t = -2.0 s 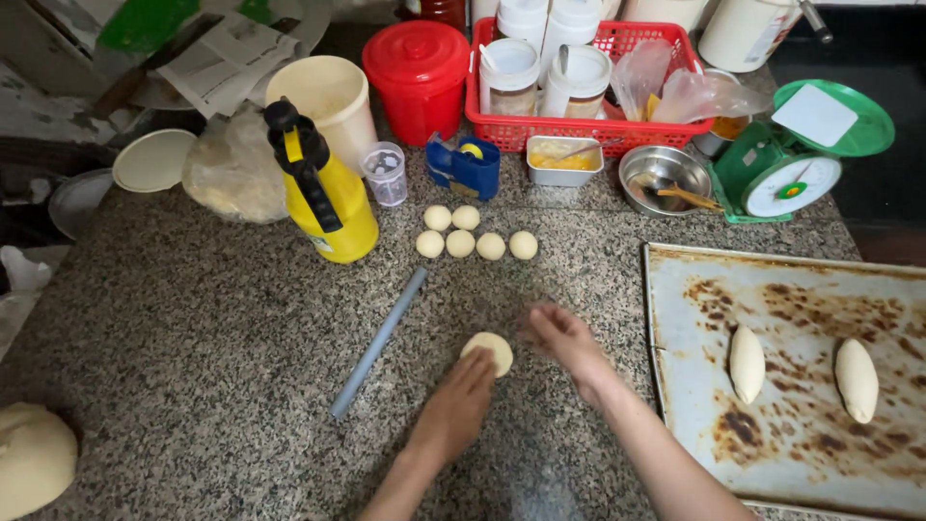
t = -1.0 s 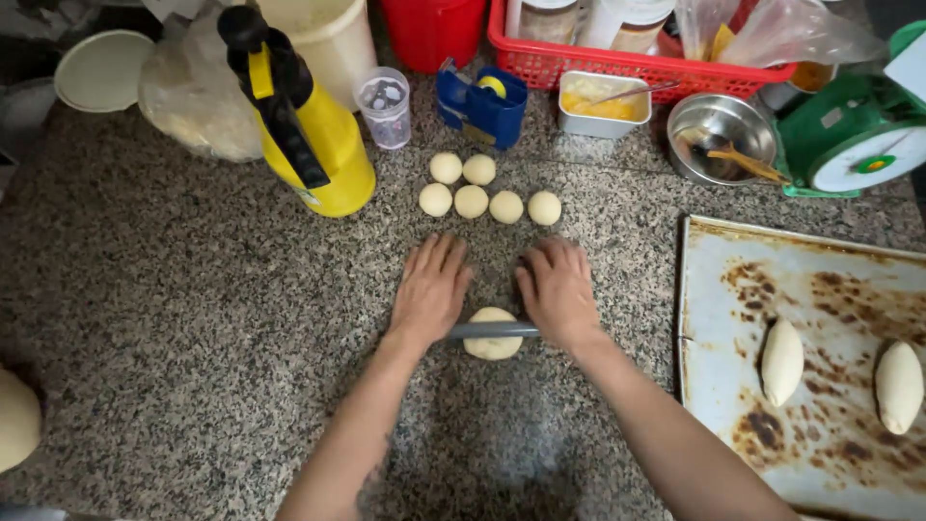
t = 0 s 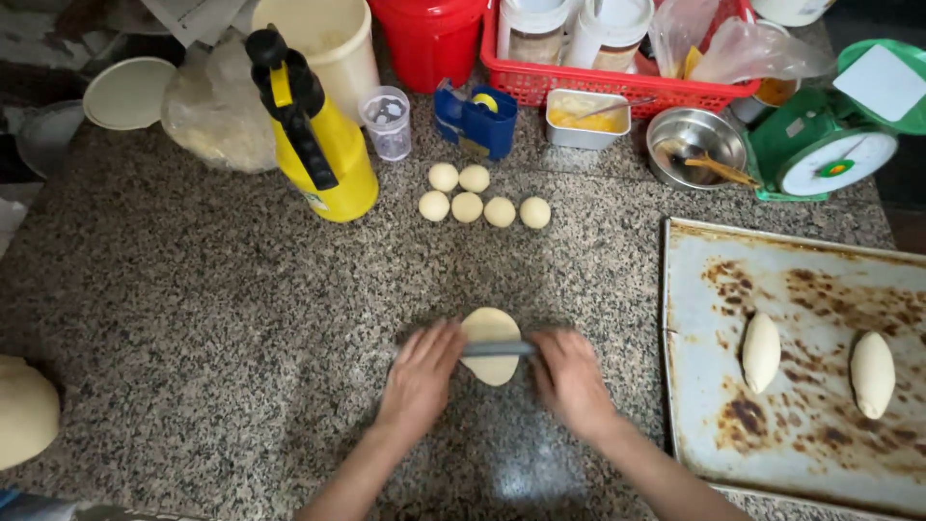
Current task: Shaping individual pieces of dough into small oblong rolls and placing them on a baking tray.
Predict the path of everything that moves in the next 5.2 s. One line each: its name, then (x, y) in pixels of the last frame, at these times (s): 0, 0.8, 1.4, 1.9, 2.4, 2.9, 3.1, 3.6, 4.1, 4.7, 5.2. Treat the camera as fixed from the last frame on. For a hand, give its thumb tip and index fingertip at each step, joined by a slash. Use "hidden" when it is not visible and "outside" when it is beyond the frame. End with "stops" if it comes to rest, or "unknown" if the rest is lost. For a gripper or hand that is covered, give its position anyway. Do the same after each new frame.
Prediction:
piece of dough: (491, 344) (491, 344) (488, 343) (490, 319) (488, 322) (489, 325) (491, 328) (491, 330) (489, 334) (490, 346) (490, 348)
gray rolling pin: (491, 349) (487, 382) (382, 306) (336, 259) stops
left hand: (427, 359)/(459, 329) (460, 390)/(455, 348) (402, 311)/(399, 288) (491, 359)/(486, 323) (494, 369)/(489, 331) (486, 365)/(485, 329) (496, 373)/(495, 341) (491, 376)/(489, 343) (486, 366)/(485, 339) (487, 385)/(486, 350) (493, 401)/(487, 361)
right hand: (536, 357)/(531, 337) (526, 376)/(540, 340) (509, 343)/(510, 300) (510, 362)/(498, 325) (505, 371)/(503, 342) (503, 360)/(500, 326) (497, 375)/(496, 344) (503, 375)/(499, 342) (508, 372)/(499, 338) (508, 386)/(501, 350) (499, 406)/(493, 371)

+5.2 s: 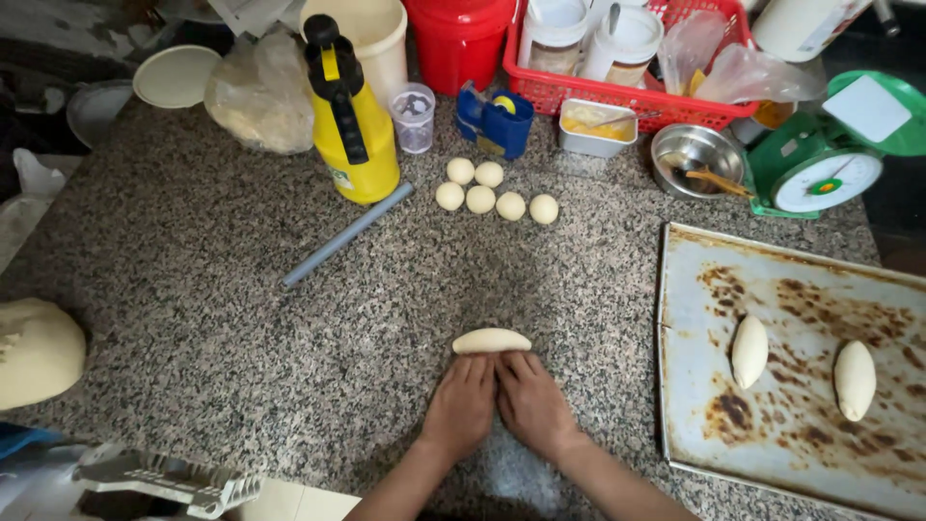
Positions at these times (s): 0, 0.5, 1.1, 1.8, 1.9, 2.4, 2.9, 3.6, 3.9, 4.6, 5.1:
piece of dough: (492, 342) (494, 356) (501, 365) (502, 395) (503, 399) (504, 424) (505, 417) (508, 408) (505, 356) (504, 349) (504, 361)
left hand: (492, 390)/(489, 351) (483, 406)/(486, 368) (477, 377)/(488, 344) (509, 438)/(503, 390) (509, 419)/(508, 378) (516, 424)/(510, 377) (513, 326)/(513, 306) (514, 416)/(509, 371) (519, 307)/(510, 277) (515, 301)/(502, 273) (511, 315)/(504, 286)
right hand: (498, 394)/(494, 361) (506, 411)/(498, 379) (510, 378)/(509, 354) (500, 429)/(501, 389) (499, 414)/(503, 374) (512, 414)/(509, 377) (517, 328)/(523, 298) (512, 415)/(513, 373) (512, 313)/(515, 280) (511, 299)/(523, 277) (509, 309)/(527, 283)

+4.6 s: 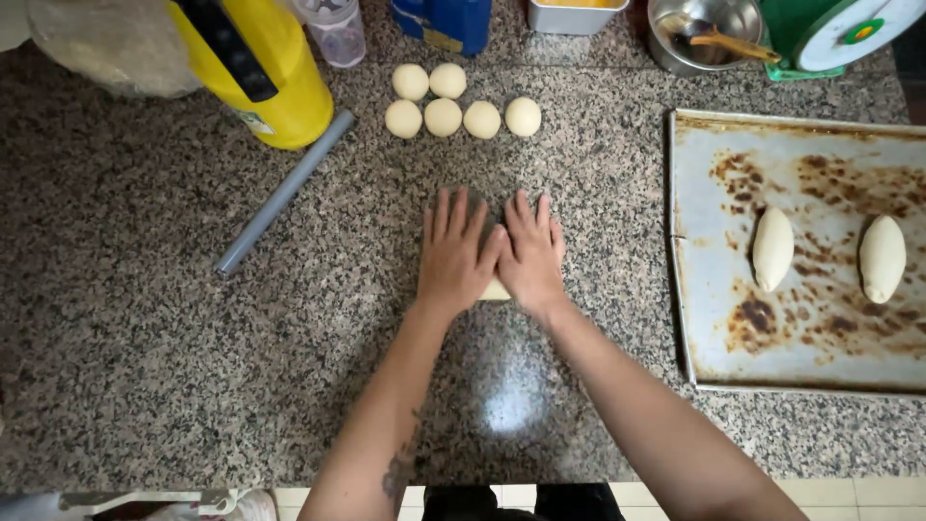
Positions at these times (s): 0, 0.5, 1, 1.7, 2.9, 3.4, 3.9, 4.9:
piece of dough: (495, 289) (497, 303) (508, 386) (588, 436) outside outside outside outside
left hand: (501, 236)/(483, 203) (499, 252)/(486, 218) (493, 411)/(481, 351) (582, 467)/(569, 408) outside outside outside/(917, 283) outside
right hand: (496, 232)/(507, 203) (495, 245)/(513, 210) (530, 402)/(541, 332) (594, 427)/(589, 402) outside outside outside outside

